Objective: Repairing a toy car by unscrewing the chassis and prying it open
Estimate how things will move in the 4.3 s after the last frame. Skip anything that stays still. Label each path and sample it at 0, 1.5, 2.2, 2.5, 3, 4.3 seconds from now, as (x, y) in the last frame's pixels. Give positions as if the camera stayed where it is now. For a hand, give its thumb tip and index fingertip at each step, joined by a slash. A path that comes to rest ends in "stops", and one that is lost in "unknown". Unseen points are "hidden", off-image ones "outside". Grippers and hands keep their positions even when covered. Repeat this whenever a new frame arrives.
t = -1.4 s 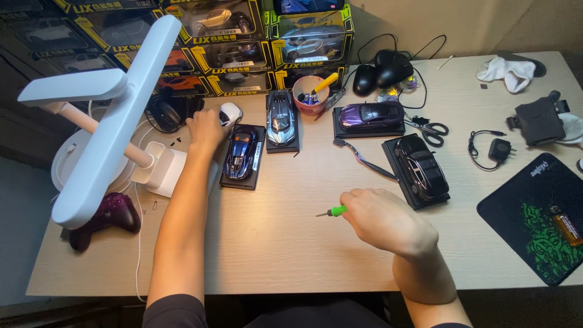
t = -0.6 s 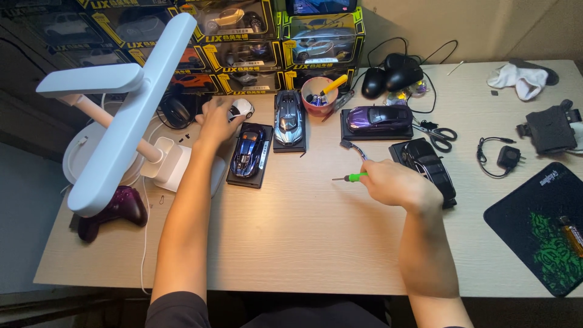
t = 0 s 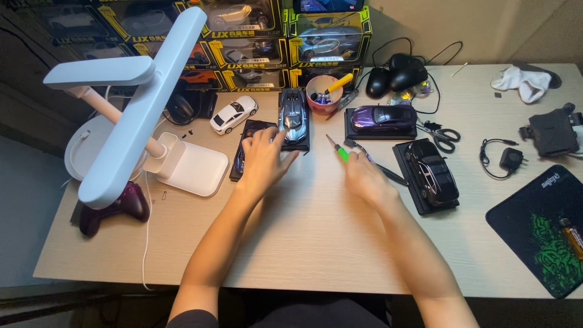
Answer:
dark blue toy car on black base: (248, 149) (285, 166) (281, 170) (286, 172) (293, 179) (300, 180)
left hand: (294, 154)/(286, 132) (264, 161)/(286, 160) (254, 164)/(284, 162) (269, 173)/(272, 155) (287, 192)/(275, 160) (285, 182)/(295, 170)
right hand: (351, 171)/(354, 161) (340, 164)/(350, 152) (339, 165)/(350, 154) (315, 177)/(318, 164) (299, 192)/(300, 202) (297, 195)/(297, 184)

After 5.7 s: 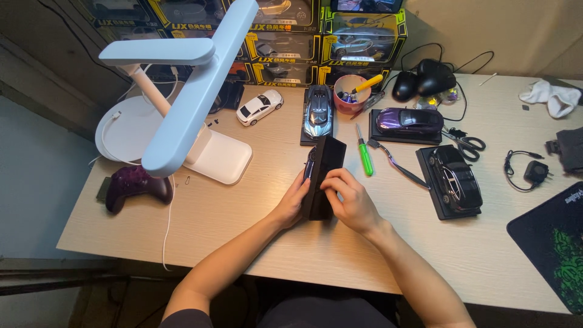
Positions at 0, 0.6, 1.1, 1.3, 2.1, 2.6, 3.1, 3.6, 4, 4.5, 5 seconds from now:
right hand: (327, 185)/(322, 187) (324, 189)/(322, 178) (418, 263)/(388, 217) (436, 278)/(398, 237) (321, 194)/(323, 186) (325, 188)/(319, 186) (327, 190)/(325, 181) (321, 188)/(321, 187) (322, 192)/(322, 185) (322, 189)/(325, 189) (321, 189)/(328, 185)

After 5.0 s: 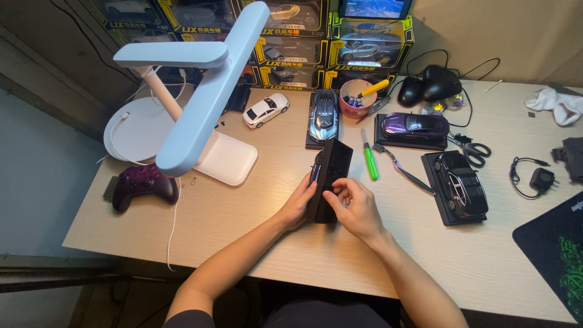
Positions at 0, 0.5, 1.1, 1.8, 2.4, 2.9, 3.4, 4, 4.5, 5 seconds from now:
dark blue toy car on black base: (328, 180) (329, 180) (329, 181) (329, 180) (327, 179) (317, 170) (330, 186) (334, 197) (333, 189) (332, 187)
left hand: (317, 183)/(324, 167) (318, 183)/(325, 168) (317, 184)/(322, 169) (316, 181)/(323, 167) (315, 181)/(323, 168) (299, 169)/(317, 163) (314, 179)/(329, 171) (322, 193)/(337, 182) (316, 186)/(331, 176) (317, 188)/(329, 174)
right hand: (327, 192)/(334, 188) (334, 191)/(328, 196) (334, 190)/(329, 194) (325, 195)/(326, 194) (328, 191)/(327, 192) (355, 179)/(355, 179) (353, 172)/(357, 165) (357, 170)/(364, 169) (346, 177)/(352, 176) (342, 182)/(346, 177)

